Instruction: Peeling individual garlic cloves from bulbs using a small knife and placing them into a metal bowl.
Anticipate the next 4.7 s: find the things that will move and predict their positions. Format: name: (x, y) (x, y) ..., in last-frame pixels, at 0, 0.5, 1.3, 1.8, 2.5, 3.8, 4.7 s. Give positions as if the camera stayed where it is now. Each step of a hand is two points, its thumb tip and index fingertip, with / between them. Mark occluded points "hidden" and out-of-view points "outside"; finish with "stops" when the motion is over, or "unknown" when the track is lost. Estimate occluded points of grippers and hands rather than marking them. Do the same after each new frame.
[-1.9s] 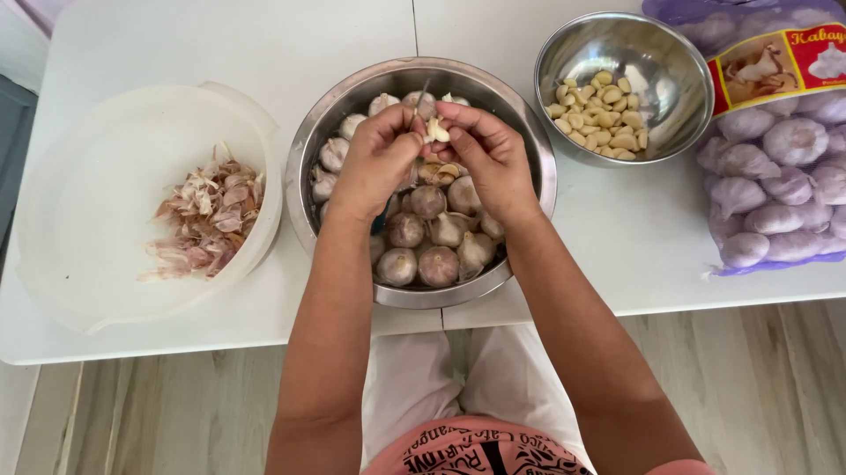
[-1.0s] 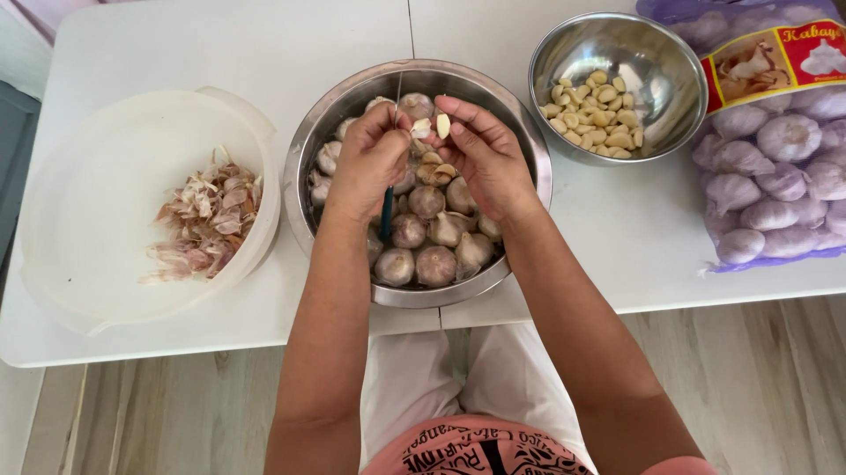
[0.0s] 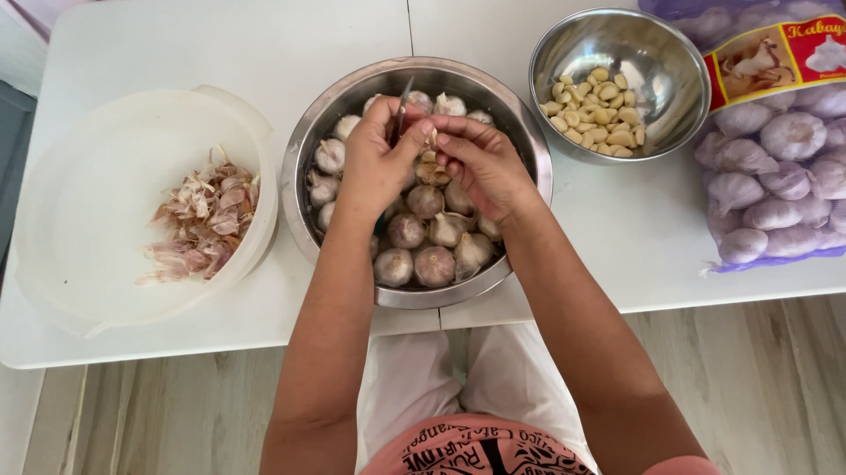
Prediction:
small knife with teal handle: (394, 137) (417, 144) (407, 169) (414, 149) (418, 151) stops
garlic clove: (432, 136) (453, 128) (464, 127) (454, 122) (452, 120) (453, 121) (457, 113)
left hand: (426, 119)/(415, 110) (449, 133)/(450, 119) (449, 141)/(464, 124) (438, 131)/(454, 119) (439, 132)/(450, 106) (443, 128)/(454, 112) (442, 124)/(455, 100)
right hand: (436, 135)/(431, 120) (467, 121)/(463, 112) (464, 125)/(461, 107) (461, 118)/(450, 107) (456, 117)/(450, 97) (459, 118)/(457, 98) (452, 124)/(461, 108)

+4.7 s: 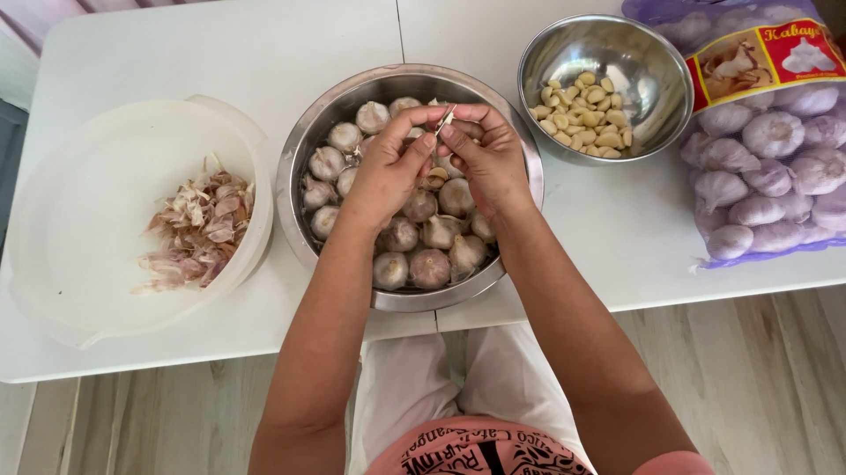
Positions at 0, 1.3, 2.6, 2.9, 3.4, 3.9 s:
small knife with teal handle: (412, 161) (395, 160) (147, 167) (140, 226) (358, 137) (386, 156)
garlic clove: (448, 117) (586, 71) hidden hidden hidden hidden
slender garlic clove: hidden hidden hidden hidden (399, 113) (417, 114)
left hand: (434, 128)/(446, 104) (407, 118)/(412, 94) (165, 145)/(166, 120) (154, 185)/(181, 159) (377, 118)/(387, 104) (403, 135)/(410, 107)
right hand: (443, 128)/(451, 113) (618, 51)/(590, 36) (447, 160)/(418, 158) (443, 171)/(413, 166) (410, 114)/(409, 107) (409, 117)/(410, 103)

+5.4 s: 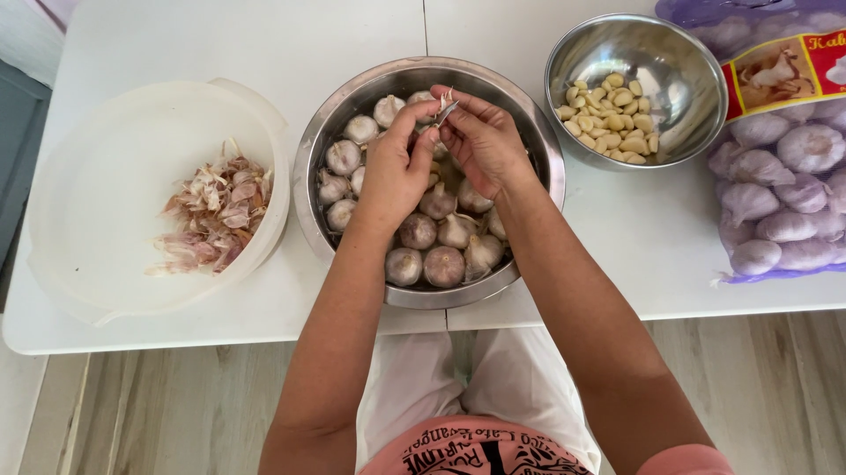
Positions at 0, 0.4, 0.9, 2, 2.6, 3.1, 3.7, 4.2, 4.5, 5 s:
small knife with teal handle: (412, 145) (412, 140) (416, 147) (404, 165) (392, 169) (408, 159) (405, 171) (401, 171) (398, 171) (409, 170)
left hand: (431, 132)/(442, 105) (433, 125)/(437, 112) (437, 128)/(443, 102) (422, 128)/(431, 116) (401, 113)/(405, 99) (427, 131)/(432, 112) (422, 128)/(427, 112) (416, 122)/(422, 104) (412, 119)/(415, 100) (428, 131)/(433, 105)

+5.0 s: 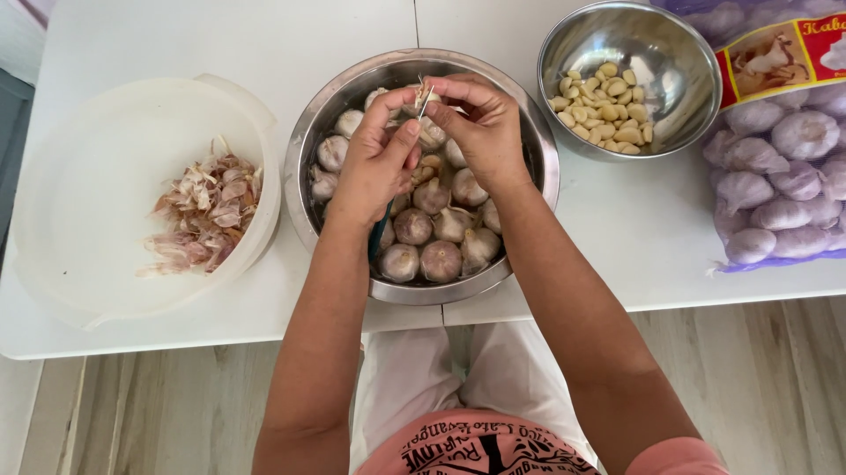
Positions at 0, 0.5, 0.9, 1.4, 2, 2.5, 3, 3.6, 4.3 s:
small knife with teal handle: (399, 164) (394, 169) (394, 167) (401, 163) (396, 168) (386, 166) (385, 168) (308, 158) (153, 241)
slender garlic clove: (431, 96) (426, 95) (436, 86) (430, 92) (427, 91) (448, 75) (502, 50) hidden hidden
left hand: (418, 123)/(422, 96) (408, 120)/(416, 93) (407, 120)/(412, 93) (417, 124)/(419, 92) (408, 120)/(416, 90) (389, 109)/(388, 80) (387, 113)/(388, 87) (298, 97)/(278, 45) (166, 179)/(163, 156)
right hand: (426, 107)/(426, 82) (426, 104)/(424, 80) (441, 92)/(435, 73) (427, 102)/(427, 76) (432, 99)/(425, 80) (458, 78)/(445, 60) (497, 59)/(501, 42) (443, 132)/(429, 126) (428, 128)/(411, 105)

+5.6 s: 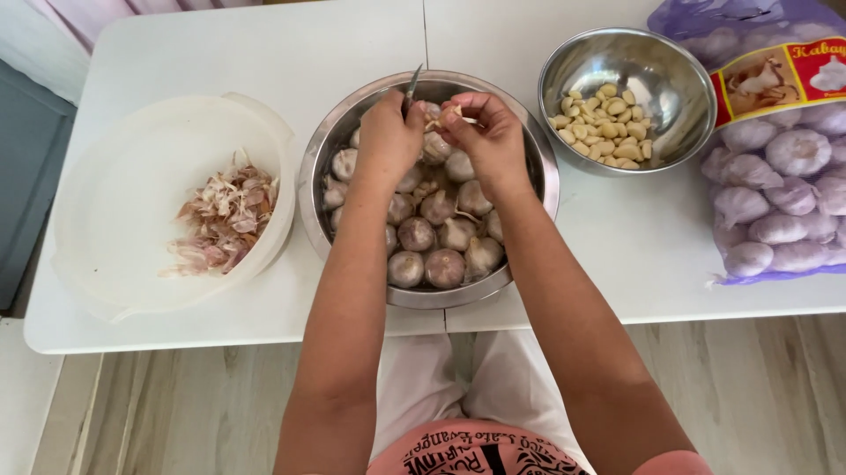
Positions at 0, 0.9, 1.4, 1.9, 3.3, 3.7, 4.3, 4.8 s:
small knife with teal handle: (399, 121) (429, 125) (430, 133) (431, 130) (433, 138) (418, 134) (420, 136) (431, 143)
left hand: (421, 106)/(412, 116) (441, 117)/(445, 106) (452, 124)/(458, 90) (451, 122)/(455, 95) (449, 115)/(453, 107) (427, 103)/(429, 95) (435, 108)/(433, 95) (450, 117)/(451, 92)
right hand: (447, 113)/(454, 100) (464, 100)/(465, 90) (472, 99)/(463, 85) (464, 102)/(456, 85) (469, 97)/(465, 91) (463, 110)/(456, 93) (463, 108)/(465, 90) (460, 106)/(463, 86)

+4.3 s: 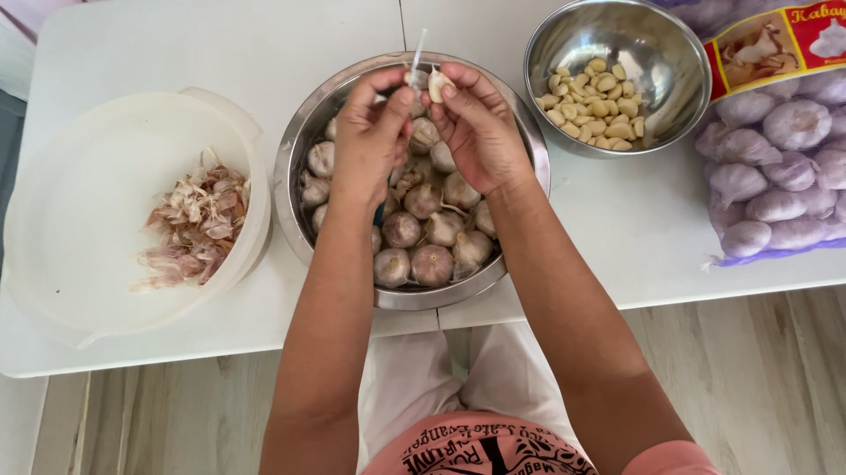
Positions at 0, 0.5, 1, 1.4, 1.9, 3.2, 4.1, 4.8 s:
small knife with teal handle: (399, 124) (411, 131) (409, 133) (407, 138) (405, 139) (409, 140) (386, 133) (126, 250)
white piece of garlic skin: hidden hidden hidden hidden (429, 89) (433, 87) (401, 69) hidden
left hand: (413, 94)/(410, 79) (429, 103)/(430, 74) (421, 100)/(427, 77) (416, 98)/(425, 76) (418, 101)/(426, 79) (422, 103)/(430, 78) (387, 86)/(388, 63) (163, 188)/(155, 199)
right hand: (443, 92)/(444, 71) (440, 90)/(442, 68) (436, 91)/(438, 72) (451, 80)/(449, 64) (451, 77)/(435, 64) (461, 70)/(444, 62) (543, 71)/(526, 42) (395, 151)/(383, 119)

